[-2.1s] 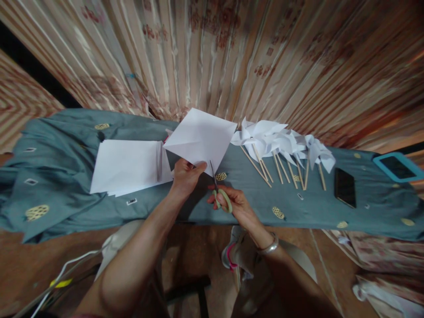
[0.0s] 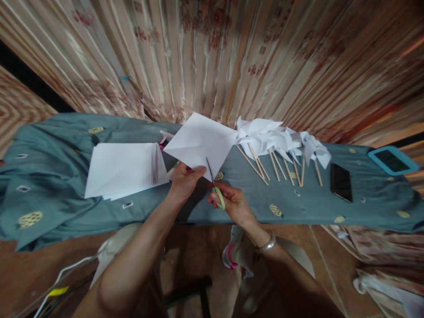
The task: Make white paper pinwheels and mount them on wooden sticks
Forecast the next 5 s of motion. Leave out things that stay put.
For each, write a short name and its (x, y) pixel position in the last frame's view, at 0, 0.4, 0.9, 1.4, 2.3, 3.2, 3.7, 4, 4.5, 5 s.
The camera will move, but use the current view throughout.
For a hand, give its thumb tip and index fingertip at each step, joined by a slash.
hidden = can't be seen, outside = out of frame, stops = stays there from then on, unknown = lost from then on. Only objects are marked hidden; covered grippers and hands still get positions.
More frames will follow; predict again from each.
white square paper sheet: (201, 145) (207, 147) (207, 149) (207, 150) (209, 150) (222, 166) (236, 165) (219, 160) (190, 142) (195, 144)
green-handled scissors: (215, 185) (218, 184) (217, 184) (218, 183) (219, 184) (260, 164) (263, 165) (251, 163) (218, 193) (218, 195)
left hand: (209, 168)/(202, 165) (211, 172)/(206, 170) (211, 173)/(207, 171) (212, 174)/(207, 172) (213, 175)/(208, 173) (208, 184)/(208, 180) (205, 164)/(214, 164) (212, 166)/(210, 159) (177, 144)/(179, 143) (184, 146)/(184, 145)
right hand: (208, 196)/(205, 189) (210, 193)/(212, 196) (210, 191)/(213, 197) (210, 190)/(213, 197) (211, 190)/(212, 196) (255, 168)/(248, 167) (249, 166)/(250, 163) (237, 163)/(239, 164) (215, 202)/(209, 198) (212, 205)/(207, 200)

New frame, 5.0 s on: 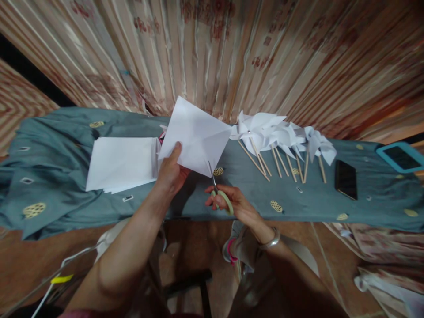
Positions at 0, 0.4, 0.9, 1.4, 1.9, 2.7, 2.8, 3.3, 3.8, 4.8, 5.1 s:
white square paper sheet: (194, 138) (194, 139) (194, 138) (196, 140) (195, 140) (194, 139) (194, 139) (193, 139) (201, 143) (206, 147) (206, 147)
left hand: (183, 140)/(183, 139) (182, 142)/(184, 140) (180, 143)/(182, 139) (177, 142)/(182, 138) (180, 144)/(183, 139) (179, 143)/(182, 138) (179, 143)/(182, 138) (179, 143)/(181, 137) (187, 146)/(188, 143) (191, 149)/(194, 147) (191, 150)/(194, 147)

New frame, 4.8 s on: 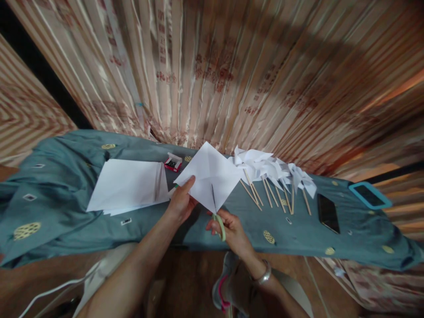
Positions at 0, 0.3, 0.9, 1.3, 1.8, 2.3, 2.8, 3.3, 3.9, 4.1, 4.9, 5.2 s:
white square paper sheet: (209, 176) (209, 177) (212, 179) (212, 179) (197, 172) (221, 203) (224, 182) (198, 171) (203, 171) stops
green-handled scissors: (217, 214) (217, 213) (218, 213) (218, 213) (237, 211) (250, 197) (250, 189) (226, 206) (215, 217) stops
left hand: (196, 177)/(199, 175) (195, 178)/(199, 175) (199, 179)/(201, 177) (199, 179)/(201, 177) (187, 173)/(186, 167) (211, 190)/(212, 188) (222, 193)/(220, 189) (191, 176)/(195, 169) (197, 173)/(197, 171) stops
right hand: (208, 224)/(206, 219) (208, 222)/(206, 220) (209, 221)/(211, 227) (209, 220)/(208, 223) (233, 214)/(228, 213) (237, 204)/(241, 196) (238, 189)/(240, 189) (220, 205)/(214, 206) (210, 223)/(205, 228) stops

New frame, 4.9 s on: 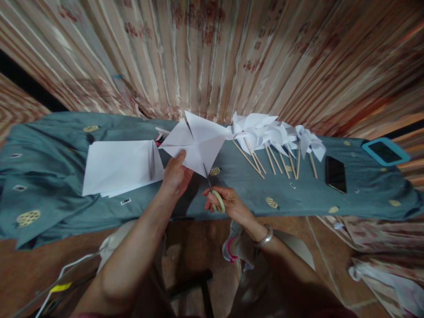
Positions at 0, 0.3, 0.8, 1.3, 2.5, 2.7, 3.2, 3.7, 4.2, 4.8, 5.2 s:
white square paper sheet: (195, 143) (196, 143) (194, 143) (198, 144) (201, 146) (202, 147) (204, 148) (205, 148) (206, 149) stops
left hand: (187, 148)/(188, 146) (187, 148)/(188, 145) (193, 151)/(188, 147) (203, 161)/(194, 153) (203, 165)/(195, 158) (204, 166)/(197, 159) (204, 167)/(198, 160) (207, 168)/(203, 165) (207, 169)/(203, 167) (208, 171)/(205, 167) (209, 172)/(208, 169)

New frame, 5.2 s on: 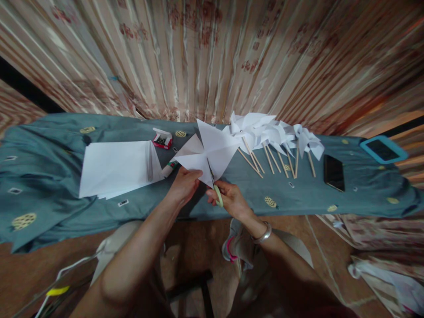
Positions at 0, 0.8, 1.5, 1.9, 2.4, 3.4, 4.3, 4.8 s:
white square paper sheet: (205, 152) (198, 153) (212, 167) (200, 165) (181, 153) (179, 151) (184, 152) (183, 150)
green-handled scissors: (215, 184) (244, 189) (246, 176) (230, 180) (210, 199) (200, 196) stops
left hand: (207, 173)/(206, 169) (196, 166)/(193, 159) (186, 159)/(205, 161) (198, 161)/(198, 155) (171, 154)/(174, 144) (168, 150)/(170, 142) stops
right hand: (205, 192)/(209, 196) (241, 193)/(233, 192) (235, 175)/(238, 172) (217, 177)/(223, 180) (205, 206)/(198, 204) (192, 204)/(191, 204) stops

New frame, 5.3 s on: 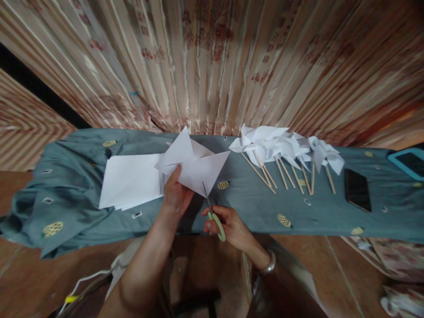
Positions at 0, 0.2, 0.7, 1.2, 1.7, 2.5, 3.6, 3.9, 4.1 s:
white square paper sheet: (193, 163) (192, 163) (191, 161) (195, 164) (199, 166) (203, 169) stops
green-handled scissors: (211, 212) (211, 211) (209, 210) (211, 209) (212, 208) (214, 205) stops
left hand: (181, 165)/(183, 155) (180, 165)/(183, 155) (179, 164)/(183, 155) (183, 166)/(187, 156) (186, 168)/(192, 161) (190, 171)/(196, 168) (194, 171)/(201, 172) stops
right hand: (202, 225)/(203, 218) (201, 224)/(202, 217) (198, 223)/(201, 218) (201, 222)/(202, 216) (201, 218)/(204, 213) (203, 215)/(204, 210) (204, 211)/(205, 208) (205, 211)/(207, 210) (205, 211)/(208, 211)

